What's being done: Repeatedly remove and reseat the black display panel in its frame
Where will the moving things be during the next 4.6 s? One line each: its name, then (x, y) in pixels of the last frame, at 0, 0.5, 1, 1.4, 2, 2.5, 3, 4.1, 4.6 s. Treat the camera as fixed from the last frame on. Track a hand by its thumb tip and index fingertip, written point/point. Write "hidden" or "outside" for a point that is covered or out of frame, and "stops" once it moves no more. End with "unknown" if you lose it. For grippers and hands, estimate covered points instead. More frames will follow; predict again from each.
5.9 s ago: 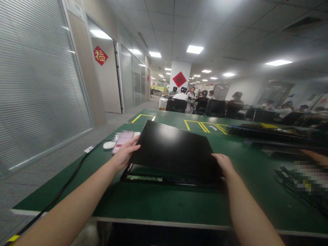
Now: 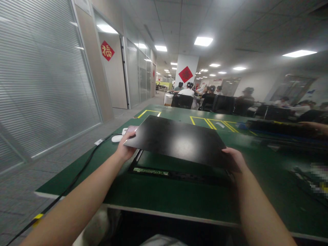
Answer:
black display panel: (180, 138) (175, 141) (176, 143) (177, 144) (178, 145) (179, 145) (179, 146) stops
left hand: (136, 132)/(138, 132) (138, 134)/(142, 129) (142, 138)/(146, 131) (143, 138)/(145, 132) (146, 138)/(146, 135) (146, 140)/(148, 136) (147, 142)/(149, 138) (149, 144)/(151, 141) (149, 143)/(150, 141)
right hand: (222, 151)/(219, 147) (219, 151)/(218, 147) (221, 150)/(221, 147) (222, 149)/(220, 148) (222, 149)/(220, 149) (222, 150)/(221, 150) (222, 151)/(220, 151) (222, 154)/(220, 154) (221, 154)/(220, 154)

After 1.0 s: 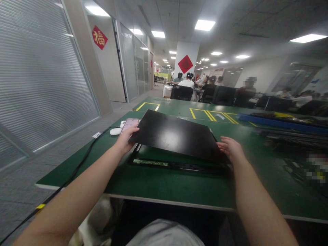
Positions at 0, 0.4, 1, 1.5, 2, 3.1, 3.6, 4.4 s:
black display panel: (176, 135) (177, 136) (178, 136) (179, 136) (179, 138) stops
left hand: (141, 130)/(144, 124) (142, 131)/(144, 125) (144, 130)/(145, 127) (145, 132)/(147, 128) (146, 134)/(149, 130) (148, 137)/(150, 133) stops
right hand: (221, 141)/(221, 138) (222, 140)/(220, 139) (221, 141)/(220, 140) (222, 141)/(220, 141) (222, 142)/(220, 143) (221, 145)/(219, 145) stops

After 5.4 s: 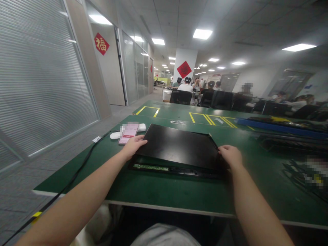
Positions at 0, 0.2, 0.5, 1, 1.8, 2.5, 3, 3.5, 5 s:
left hand: (150, 142)/(150, 138) (150, 142)/(150, 138) (150, 142)/(150, 137) (150, 141)/(151, 136) (148, 146)/(147, 145) (147, 148)/(147, 147) (147, 148)/(147, 147) (147, 148)/(146, 146) (149, 154)/(149, 141)

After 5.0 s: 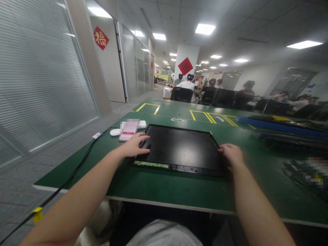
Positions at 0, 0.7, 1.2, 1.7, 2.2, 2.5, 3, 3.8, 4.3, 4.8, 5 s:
left hand: (149, 151)/(149, 138) (145, 160)/(153, 147) (146, 160)/(155, 147) (147, 159)/(155, 150) (148, 156)/(153, 147) (144, 146)/(150, 142) (139, 146)/(150, 144) (140, 145)/(148, 141) (139, 144)/(148, 138) (145, 138)/(145, 132) (148, 139)/(145, 132)
right hand: (223, 148)/(219, 147) (214, 150)/(209, 147) (214, 149)/(209, 147) (214, 150)/(210, 148) (216, 148)/(211, 146) (219, 148)/(215, 146) stops

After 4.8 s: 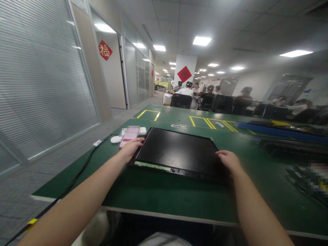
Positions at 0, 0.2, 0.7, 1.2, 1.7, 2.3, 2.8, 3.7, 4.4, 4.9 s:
black display panel: (180, 149) (180, 149) (181, 150) (181, 149) (180, 147) (182, 143) (185, 139) hidden (238, 145) (237, 146)
left hand: (145, 145)/(145, 139) (148, 145)/(146, 139) (149, 149)/(150, 141) (150, 147)/(149, 139) (150, 143)/(152, 135) (149, 141)/(150, 130) (145, 140)/(148, 132) (154, 154)/(155, 148) (156, 161)/(157, 151) (155, 168)/(158, 153)
right hand: (220, 156)/(215, 155) (220, 156)/(215, 155) (220, 156)/(215, 154) (220, 156)/(215, 154) (219, 156)/(215, 154) (219, 152)/(219, 152) (228, 144)/(225, 144) unknown

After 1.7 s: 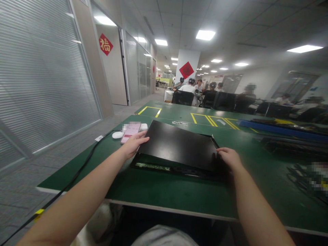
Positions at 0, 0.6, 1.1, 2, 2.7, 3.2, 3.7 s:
black display panel: (181, 143) (183, 140) (187, 136) hidden (239, 143) stops
left hand: (151, 139)/(153, 131) (150, 137)/(151, 126) (147, 136)/(149, 128) (155, 150)/(156, 144) (157, 157)/(158, 148) (156, 163)/(159, 149) (155, 167)/(159, 151)
right hand: (220, 153)/(216, 152) (220, 149)/(220, 150) (230, 142)/(226, 141) unknown

